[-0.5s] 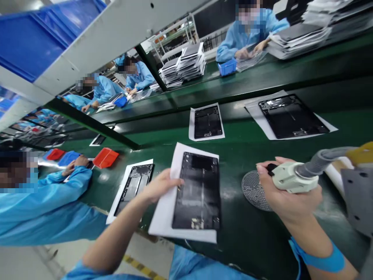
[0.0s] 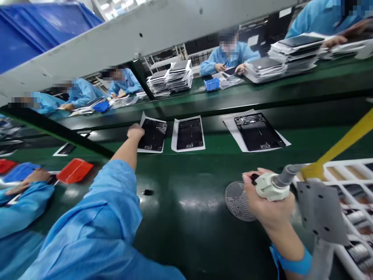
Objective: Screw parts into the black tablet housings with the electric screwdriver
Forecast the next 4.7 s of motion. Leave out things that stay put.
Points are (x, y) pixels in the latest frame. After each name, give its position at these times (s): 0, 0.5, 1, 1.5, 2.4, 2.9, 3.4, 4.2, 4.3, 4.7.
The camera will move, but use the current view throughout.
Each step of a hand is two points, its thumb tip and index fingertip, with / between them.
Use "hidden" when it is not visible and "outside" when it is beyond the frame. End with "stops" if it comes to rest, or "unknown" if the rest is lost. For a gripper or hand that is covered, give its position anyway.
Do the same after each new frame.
pale green electric screwdriver: (268, 186) (268, 184) (269, 178) (268, 180) (266, 183) (261, 181) (270, 185) (267, 184) (267, 184) (264, 186)
black tablet housing on white sheet: (153, 135) (146, 148) stops
black tablet housing on white sheet: (190, 133) (187, 134) (196, 172) (207, 223) stops
small black wired part: hidden hidden hidden hidden hidden (160, 190) (209, 188) (219, 188) (218, 185) hidden
left hand: (148, 127)/(147, 127) (180, 137)/(176, 135) (182, 173)/(182, 167) (168, 213)/(166, 207) (156, 193)/(154, 190) (164, 194)/(162, 189) (210, 188)/(214, 184) (221, 185)/(222, 189) (218, 183)/(221, 186) (219, 181)/(220, 183)

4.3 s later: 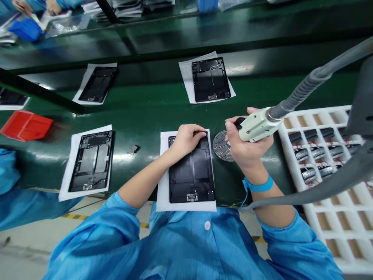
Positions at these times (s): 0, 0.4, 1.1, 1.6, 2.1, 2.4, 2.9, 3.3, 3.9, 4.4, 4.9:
pale green electric screwdriver: (256, 126) (254, 127) (236, 103) (229, 106) (260, 120) (250, 119) (250, 119) (250, 118) (233, 103) (226, 105) (245, 107)
left hand: (204, 134)/(207, 137) (205, 133)/(206, 135) (210, 130)/(210, 133) (211, 130)/(211, 131) (210, 129)/(211, 131) (211, 130)/(211, 130) (211, 130)/(211, 129) (209, 130)/(210, 131) (207, 130)/(209, 132) (207, 130)/(210, 132) (182, 145)/(187, 146)
right hand: (226, 125)/(243, 112) (225, 126)/(243, 113) (214, 108)/(229, 87) (210, 109)/(223, 95) (238, 114)/(252, 105) (226, 117)/(243, 106) (226, 116)/(242, 108) (226, 117)/(242, 108) (207, 106)/(228, 88) (201, 109)/(220, 94) (212, 107)/(233, 99)

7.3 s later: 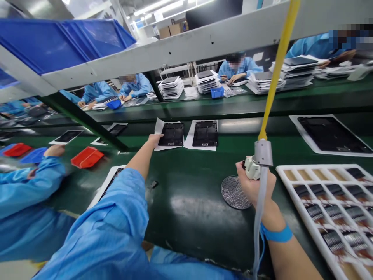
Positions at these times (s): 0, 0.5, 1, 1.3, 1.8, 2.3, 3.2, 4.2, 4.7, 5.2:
pale green electric screwdriver: (252, 167) (258, 168) (262, 167) (265, 166) (254, 170) (248, 172) (248, 171) (249, 170) (249, 170) (234, 158)
black tablet housing on white sheet: (171, 135) (177, 171) (199, 209) stops
small black wired part: hidden hidden hidden (157, 181) (168, 177) (201, 179) (205, 175) hidden hidden hidden
left hand: (165, 133)/(162, 135) (167, 180)/(168, 176) (169, 195)/(168, 194) (159, 187)/(158, 183) (169, 178)/(170, 177) (200, 180)/(200, 177) (206, 174)/(206, 169) (217, 175)/(218, 178) stops

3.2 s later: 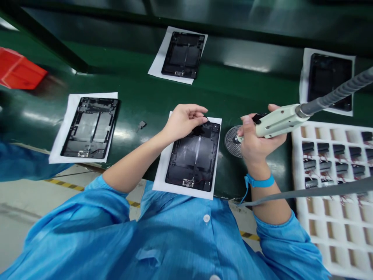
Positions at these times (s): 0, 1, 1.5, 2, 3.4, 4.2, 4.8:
pale green electric screwdriver: (277, 122) (278, 122) (278, 121) (267, 100) (292, 118) (283, 118) (284, 95)
left hand: (208, 121)/(207, 115) (217, 123)/(217, 126) (218, 123)/(219, 127) stops
right hand: (246, 119)/(264, 108) (248, 117)/(268, 106) (248, 116)/(276, 104) (237, 98)/(267, 78) (261, 111)/(292, 96) (254, 110)/(277, 103) (255, 90)/(283, 69)

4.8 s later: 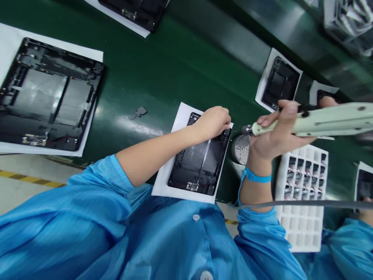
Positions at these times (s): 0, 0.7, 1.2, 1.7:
pale green electric screwdriver: (318, 123) (283, 118) (292, 127) (290, 151)
black tablet housing on white sheet: (199, 155) (199, 155) (199, 155) (192, 160)
left hand: (226, 124)/(225, 128) (225, 123)/(226, 129) (222, 121)/(223, 123) (170, 156)/(162, 154)
right hand: (292, 109)/(324, 98) (259, 105)/(276, 101) (266, 111)/(280, 110) (267, 138)/(287, 136)

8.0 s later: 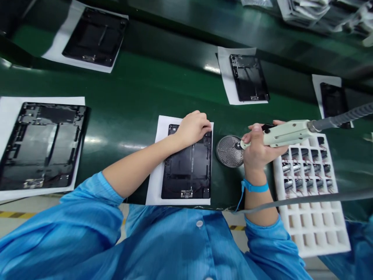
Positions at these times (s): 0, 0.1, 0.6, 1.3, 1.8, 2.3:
pale green electric screwdriver: (281, 135) (284, 135) (302, 133) (254, 110) (290, 124) (278, 130)
right hand: (257, 125)/(271, 125) (257, 124)/(270, 125) (266, 119)/(286, 115) (228, 105)/(246, 96) (254, 115)/(275, 107) (252, 120)/(268, 118)

